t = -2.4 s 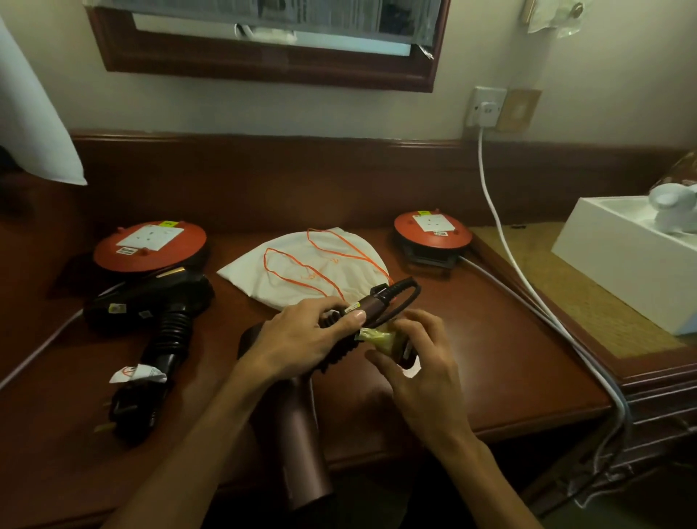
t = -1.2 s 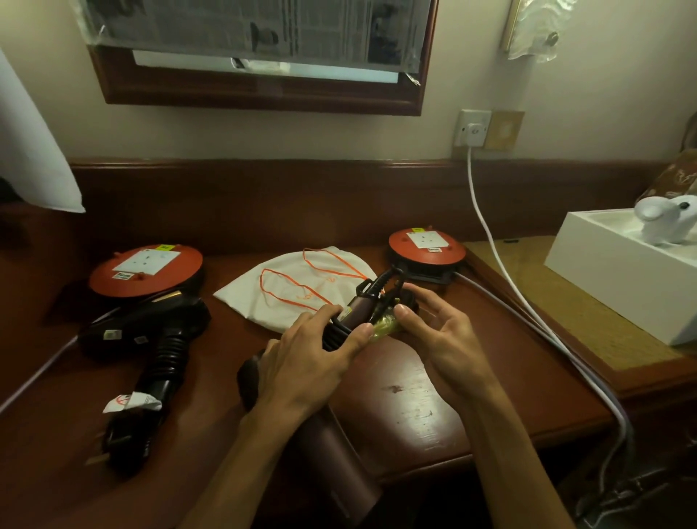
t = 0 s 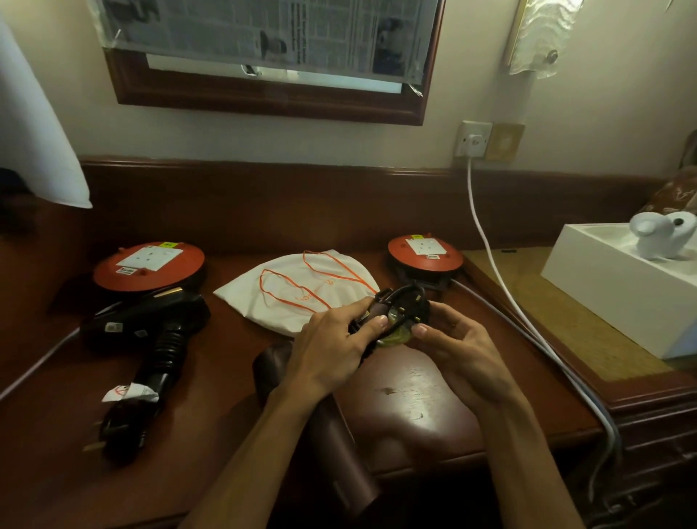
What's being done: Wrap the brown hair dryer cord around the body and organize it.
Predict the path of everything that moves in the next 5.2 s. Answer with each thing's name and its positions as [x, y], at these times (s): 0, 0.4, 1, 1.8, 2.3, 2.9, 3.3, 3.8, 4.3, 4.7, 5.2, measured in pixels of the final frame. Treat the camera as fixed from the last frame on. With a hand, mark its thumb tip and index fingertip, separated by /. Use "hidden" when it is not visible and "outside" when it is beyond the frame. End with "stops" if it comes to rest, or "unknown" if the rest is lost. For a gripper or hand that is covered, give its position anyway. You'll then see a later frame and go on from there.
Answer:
brown hair dryer with wrapped cord: [316, 395] [322, 392] [316, 395] [264, 415] [253, 378] [299, 364] [432, 339] [466, 311] [463, 310] [456, 307] [453, 314]
white cloth bag with orange drawstrings: [302, 290] [302, 290] [302, 290] [302, 290] [302, 290] [302, 290] [302, 290] [302, 290] [302, 286] [285, 289] [281, 281]
left hand: [383, 311]/[381, 298] [380, 308]/[379, 294] [385, 308]/[389, 345] [348, 399]/[345, 326] [252, 372]/[241, 327] [287, 381]/[260, 331] [416, 349]/[401, 312] [433, 319]/[436, 277] [353, 326]/[349, 308] [307, 334]/[300, 319] [279, 320]/[281, 309]
right hand: [415, 333]/[410, 305] [416, 332]/[402, 299] [416, 332]/[411, 320] [384, 422]/[379, 358] [300, 401]/[316, 381] [308, 393]/[314, 315] [430, 368]/[453, 305] [456, 326]/[490, 280] [456, 325]/[491, 278] [450, 311]/[486, 284] [283, 320]/[286, 314]

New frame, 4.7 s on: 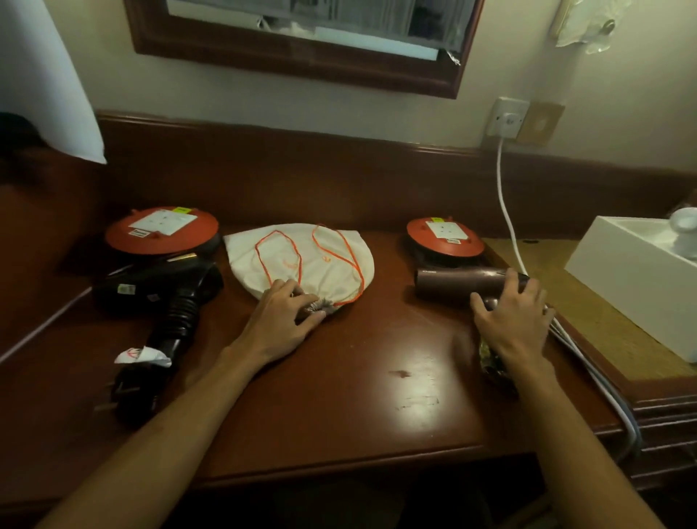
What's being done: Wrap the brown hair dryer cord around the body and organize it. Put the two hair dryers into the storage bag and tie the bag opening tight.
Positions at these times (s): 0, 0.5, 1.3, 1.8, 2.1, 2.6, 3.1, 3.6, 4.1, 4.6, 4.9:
white cloth bag with orange drawstrings: [302, 264] [297, 255] [303, 253] [301, 257] [300, 256] [297, 262] [300, 264] [307, 267] [313, 264] [315, 263] [312, 284]
left hand: [323, 311]/[315, 296] [295, 295]/[297, 283] [293, 296]/[296, 295] [274, 295]/[279, 276] [274, 288]/[268, 287] [263, 295]/[258, 288] [271, 297]/[275, 260] [264, 300]/[258, 258] [256, 281]/[239, 246] [254, 291]/[251, 280] [287, 310]/[278, 318]
right hand: [473, 298]/[513, 273] [298, 295]/[302, 289] [316, 286]/[317, 277] [307, 301]/[315, 264] [323, 287]/[323, 293] [331, 289]/[330, 287] [348, 287]/[354, 252] [361, 285]/[380, 247] [372, 281]/[391, 237] [399, 275]/[401, 256] [403, 306]/[407, 312]

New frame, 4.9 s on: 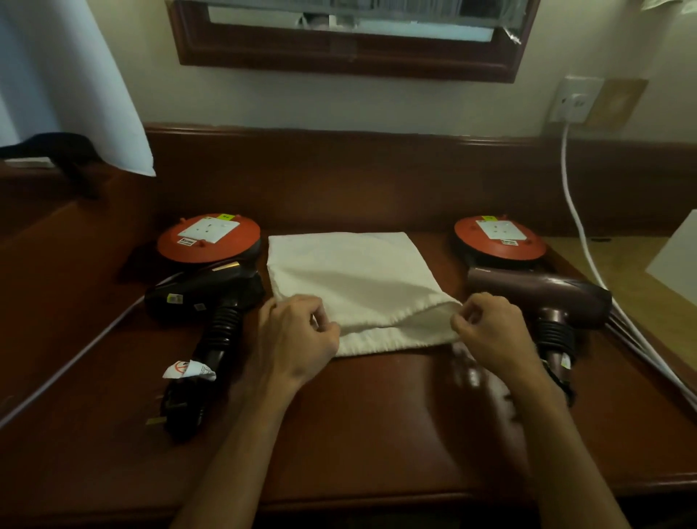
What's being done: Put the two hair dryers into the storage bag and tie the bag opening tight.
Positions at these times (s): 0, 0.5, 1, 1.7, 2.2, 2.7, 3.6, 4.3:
brown hair dryer with wrapped cord: [547, 312] [553, 309] [543, 322] [443, 359] [422, 344] [425, 340] [407, 310] [415, 290]
white cloth bag with orange drawstrings: [354, 292] [370, 310] [368, 309] [379, 307] [381, 323] [382, 337] [391, 336] [403, 335]
left hand: [328, 321]/[319, 330] [326, 337]/[320, 330] [412, 326]/[407, 326] [432, 266]/[428, 271] [441, 264]/[434, 268] [441, 291]/[436, 289] [444, 261]/[444, 259] [451, 249]/[452, 250]
right hand: [453, 317]/[459, 323] [528, 314]/[557, 300] [529, 336]/[582, 290] [457, 393]/[474, 310] [418, 380]/[447, 304] [409, 350]/[422, 295] [403, 358]/[409, 290] [434, 311]/[432, 289]

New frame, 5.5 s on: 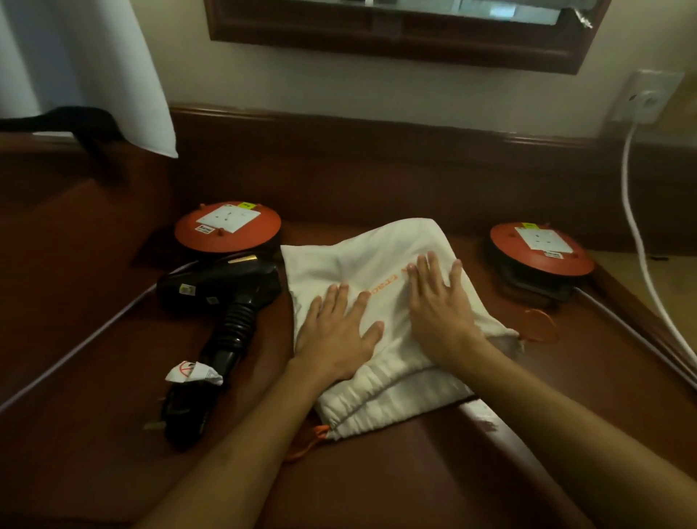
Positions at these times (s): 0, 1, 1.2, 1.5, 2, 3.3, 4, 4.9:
black hair dryer with wrapped cord: [233, 312] [233, 312] [233, 312] [233, 312] [219, 310] [424, 373] [440, 406] [416, 361]
white cloth bag with orange drawstrings: [387, 325] [385, 319] [385, 317] [385, 317] [385, 317] [400, 303] [404, 298] [418, 319]
left hand: [379, 320]/[363, 286] [382, 317]/[365, 282] [365, 310]/[358, 297] [321, 374]/[320, 342] [314, 386]/[310, 342] [349, 339]/[360, 344] [368, 305]/[364, 298] [386, 262]/[393, 243]
right hand: [408, 309]/[411, 263] [410, 289]/[402, 266] [390, 306]/[388, 286] [336, 318]/[331, 321] [215, 304]/[249, 296] [444, 414]/[432, 332] [478, 488]/[451, 388] [404, 411]/[405, 327]

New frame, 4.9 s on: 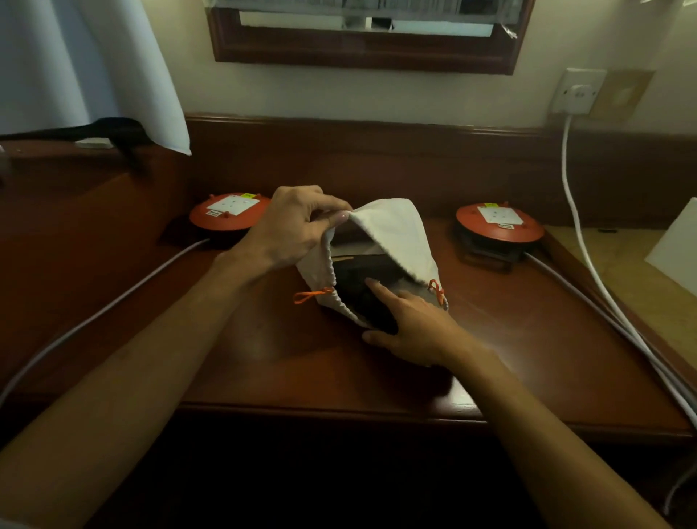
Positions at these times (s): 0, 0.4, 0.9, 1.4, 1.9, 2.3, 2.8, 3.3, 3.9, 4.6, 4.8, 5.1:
black hair dryer with wrapped cord: [376, 297] [369, 287] [343, 274] [322, 298] hidden hidden hidden hidden hidden hidden hidden hidden
white cloth bag with orange drawstrings: [372, 260] [374, 262] [367, 261] [358, 260] [349, 261] [348, 263] [350, 260] [345, 256] [349, 254] [348, 238] stops
left hand: [343, 214]/[350, 202] [353, 212]/[359, 202] [343, 223]/[350, 215] [333, 238]/[343, 230] [337, 282]/[343, 280] [334, 310]/[324, 285] [285, 317]/[272, 273] [202, 294]/[201, 312] [319, 312]/[300, 287] [258, 230]/[250, 232] [235, 223]/[235, 226] [215, 231]/[213, 240]
right hand: [365, 331]/[367, 272] [359, 305]/[365, 259] [324, 290]/[327, 255] [319, 298]/[324, 255] [341, 309]/[347, 304] [417, 302]/[419, 312] [474, 318]/[474, 318] [454, 316]/[461, 328] [403, 305]/[408, 302] [440, 248]/[438, 265] [450, 248]/[451, 265] [472, 260]/[471, 276]

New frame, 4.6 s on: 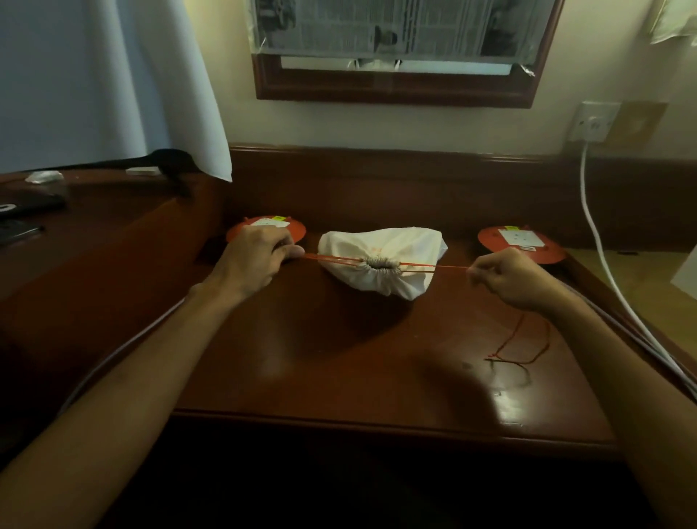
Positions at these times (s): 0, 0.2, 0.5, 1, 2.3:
white cloth bag with orange drawstrings: [383, 260] [382, 260] [385, 263] [385, 275] [381, 286]
left hand: [301, 252]/[293, 253] [281, 245]/[279, 248] [262, 253]/[258, 261] [254, 313]/[249, 333] [373, 239]/[358, 236]
right hand: [471, 270]/[470, 286] [481, 269]/[482, 286] [502, 282]/[501, 297] [532, 295]/[527, 305] [385, 236]/[391, 222]

